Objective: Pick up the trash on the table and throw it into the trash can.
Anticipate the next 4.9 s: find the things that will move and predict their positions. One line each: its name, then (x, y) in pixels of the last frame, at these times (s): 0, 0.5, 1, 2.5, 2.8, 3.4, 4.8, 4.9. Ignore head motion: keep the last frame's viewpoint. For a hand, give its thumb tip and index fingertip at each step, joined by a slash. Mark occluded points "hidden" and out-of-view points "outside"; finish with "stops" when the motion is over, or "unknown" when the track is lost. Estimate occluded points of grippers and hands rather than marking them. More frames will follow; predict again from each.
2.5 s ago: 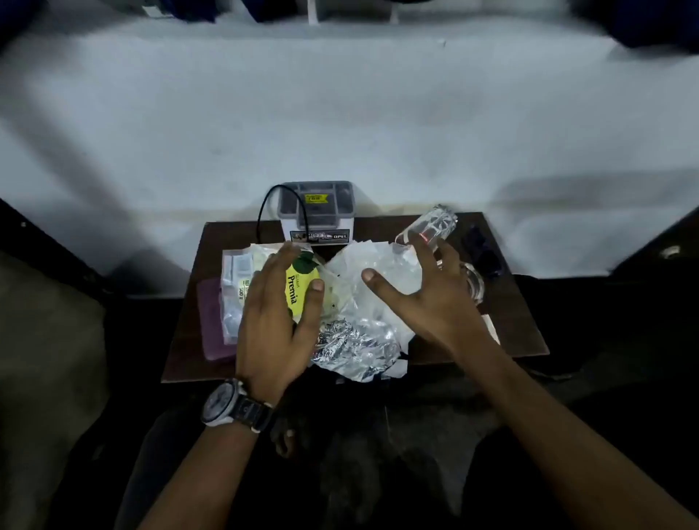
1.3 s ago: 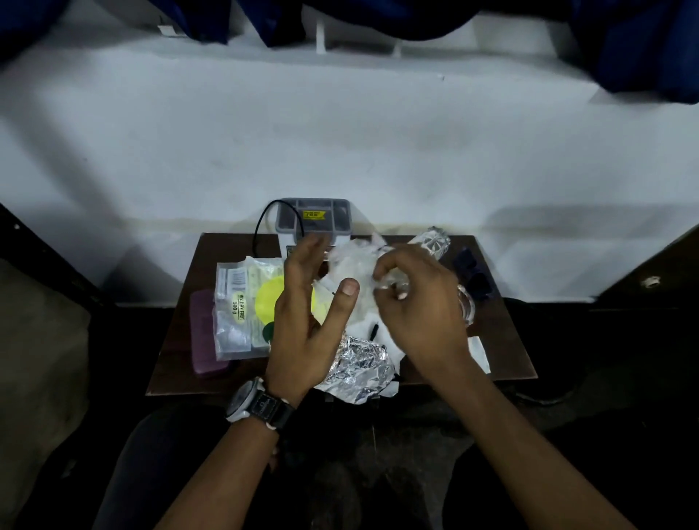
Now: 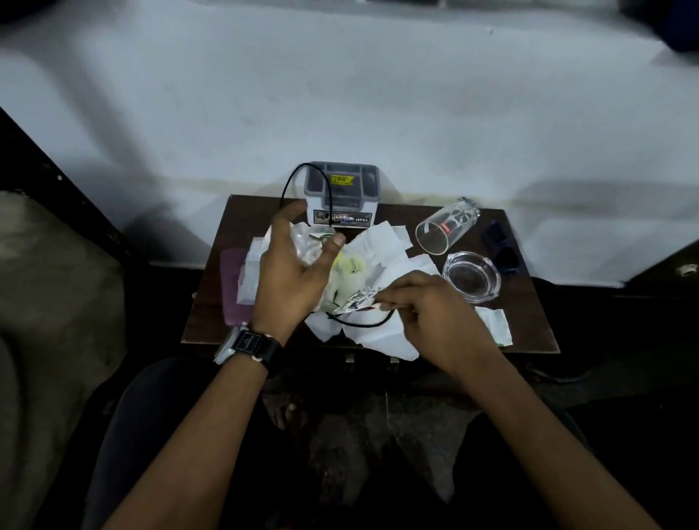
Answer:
crumpled clear plastic bag: (308, 245) (338, 248) (270, 227) hidden hidden hidden hidden hidden
red and silver foil wrapper: (360, 299) (389, 294) (320, 292) hidden hidden hidden hidden hidden
yellow Premia plastic packet: (306, 280) (306, 280) (306, 280) (330, 275) (316, 250) (322, 233) (448, 278) (460, 279)
left hand: (341, 235)/(308, 206) (393, 236)/(345, 205) (319, 216)/(284, 193) (312, 266)/(305, 181) (297, 263)/(291, 188) (313, 259)/(297, 189) (425, 278)/(442, 219) (436, 280)/(453, 221)
right hand: (404, 307)/(374, 299) (385, 222)/(374, 194) (309, 306)/(357, 243) (317, 303)/(337, 250) (300, 299)/(303, 275) (369, 246)/(360, 210) (482, 328)/(490, 312) (480, 338)/(489, 323)

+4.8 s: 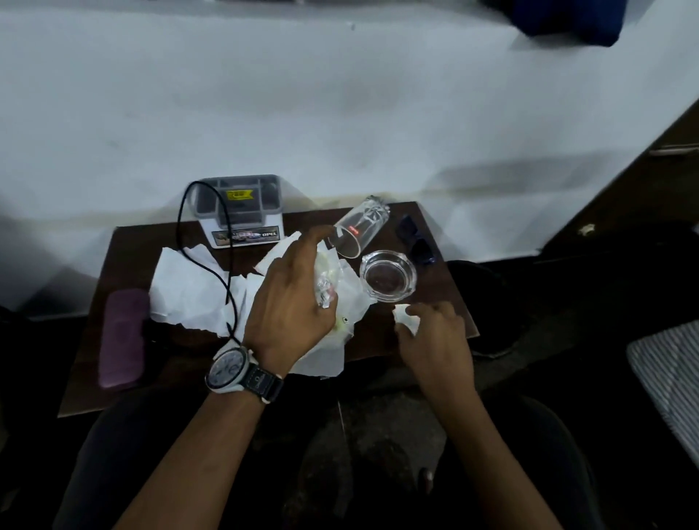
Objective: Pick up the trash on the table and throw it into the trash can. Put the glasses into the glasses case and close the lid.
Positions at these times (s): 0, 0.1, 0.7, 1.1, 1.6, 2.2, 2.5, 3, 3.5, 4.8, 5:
yellow Premia plastic packet: (336, 293) (347, 292) (396, 280) (419, 292) (515, 286) (509, 286) (463, 312) (467, 298) (463, 312) (482, 308) (482, 308)
small white and green wrapper: (406, 318) (410, 318) (415, 275) hidden hidden hidden hidden hidden hidden hidden hidden
left hand: (326, 292)/(329, 227) (338, 292)/(342, 228) (401, 289)/(391, 222) (459, 297)/(431, 235) (518, 268)/(486, 227) (488, 303)/(484, 275) (487, 305)/(483, 276) (485, 301)/(481, 277) (479, 297)/(482, 279) (207, 340)/(203, 274) (154, 344)/(146, 280)
right hand: (400, 328)/(407, 310) (400, 338)/(409, 320) (410, 293)/(400, 275) (437, 302)/(430, 278) (499, 287)/(499, 271) (522, 273)/(532, 264) (464, 299)/(477, 285) (448, 307)/(467, 290) (466, 308)/(475, 302) (277, 321)/(268, 295) (209, 328)/(201, 302)

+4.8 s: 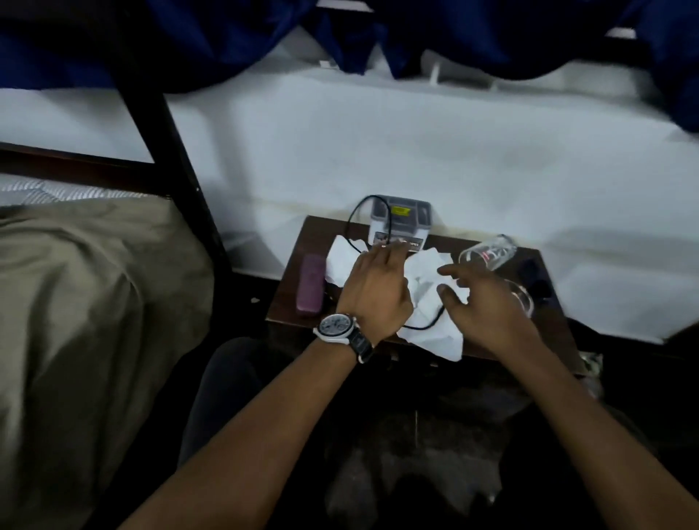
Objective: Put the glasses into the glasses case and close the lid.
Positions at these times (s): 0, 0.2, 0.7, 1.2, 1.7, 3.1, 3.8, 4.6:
purple glasses case: (311, 284) (311, 284) (312, 268) (372, 253) (436, 245) (439, 234) (442, 249) (492, 273)
left hand: (396, 288)/(402, 247) (359, 282)/(363, 243) (332, 293)/(313, 263) (389, 262)/(360, 227) (442, 238)/(411, 223) (426, 240)/(409, 214) (418, 231)/(411, 221) (471, 246)/(457, 235)
right hand: (443, 290)/(438, 272) (394, 282)/(390, 266) (344, 280)/(339, 268) (389, 250)/(383, 245) (442, 241)/(434, 227) (465, 244)/(469, 224) (474, 220)/(467, 235) (550, 255)/(553, 257)

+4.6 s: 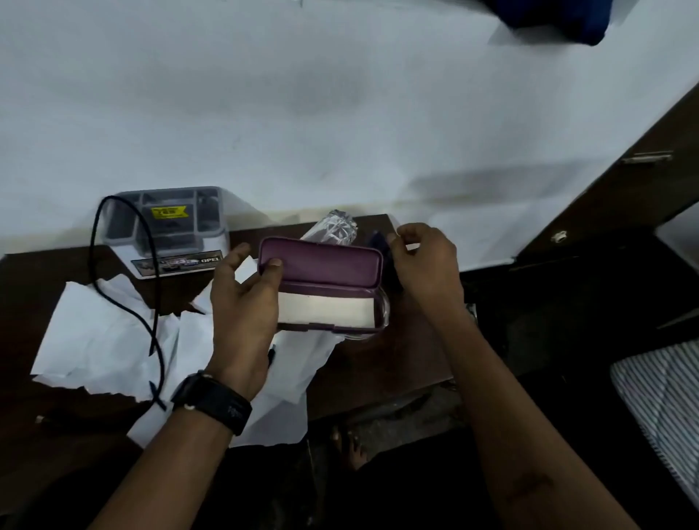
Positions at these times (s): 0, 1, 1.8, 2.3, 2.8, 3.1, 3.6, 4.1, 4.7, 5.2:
purple glasses case: (322, 286) (296, 277) (234, 254) (143, 271) (116, 276) (97, 275) (119, 286) (13, 293) outside outside
blue sunglasses: (386, 254) (315, 222) (278, 279) (244, 290) hidden hidden hidden hidden hidden hidden
left hand: (277, 257)/(256, 240) (256, 256)/(242, 245) (192, 249)/(197, 232) (130, 235)/(196, 239) (145, 252)/(149, 250) (182, 279)/(145, 229) (187, 285)/(159, 238) (106, 278)/(73, 254) outside (32, 298)/(0, 288)
right hand: (393, 232)/(399, 231) (338, 240)/(332, 232) (361, 182)/(361, 172) (293, 216)/(262, 236) (251, 270)/(243, 237) (231, 217)/(250, 236) (216, 234)/(244, 279) (165, 311)/(150, 249) outside (10, 275)/(11, 240)

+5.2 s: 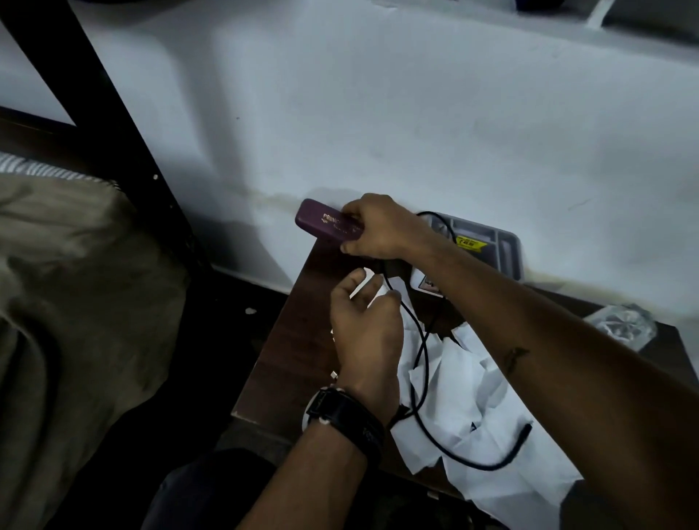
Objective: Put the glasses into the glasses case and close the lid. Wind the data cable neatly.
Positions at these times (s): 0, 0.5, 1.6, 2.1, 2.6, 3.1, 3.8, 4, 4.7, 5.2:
purple glasses case: (336, 224) (376, 243) hidden hidden hidden hidden hidden hidden hidden hidden
black data cable: (423, 341) (423, 341) (445, 331) (492, 301) hidden hidden hidden hidden hidden hidden
left hand: (393, 288)/(370, 268) (408, 287)/(391, 272) (393, 286)/(379, 271) (487, 320)/(443, 288) outside unknown
right hand: (344, 249)/(347, 222) (369, 262)/(366, 233) (464, 204)/(458, 207) (574, 146)/(564, 149) unknown

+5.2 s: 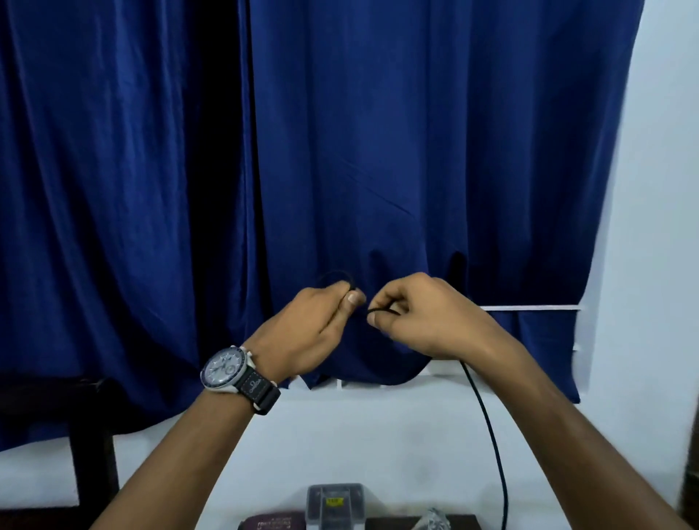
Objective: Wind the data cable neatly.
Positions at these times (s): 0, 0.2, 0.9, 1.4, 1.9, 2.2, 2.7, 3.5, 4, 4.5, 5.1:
black data cable: (366, 309) (351, 317) (309, 289) (297, 287) (310, 293) (316, 302) (317, 329) (320, 361) (342, 362) (381, 345) (382, 348)
left hand: (359, 288)/(358, 308) (351, 279)/(353, 342) (311, 271)/(330, 270) (284, 245)/(322, 248) (302, 264)/(344, 281) (312, 285)/(330, 286) (304, 276)/(324, 339) (270, 279)/(328, 304) (284, 291)/(337, 320) (320, 390)/(359, 407) (370, 404)/(347, 405)
right hand: (368, 314)/(372, 321) (367, 295)/(369, 308) (317, 303)/(330, 328) (322, 337)/(334, 359) (350, 296)/(345, 309) (331, 321)/(328, 326) (323, 341)/(326, 299) (332, 358)/(323, 346) (357, 341)/(339, 345) (400, 329)/(384, 328) (397, 331)/(380, 326)

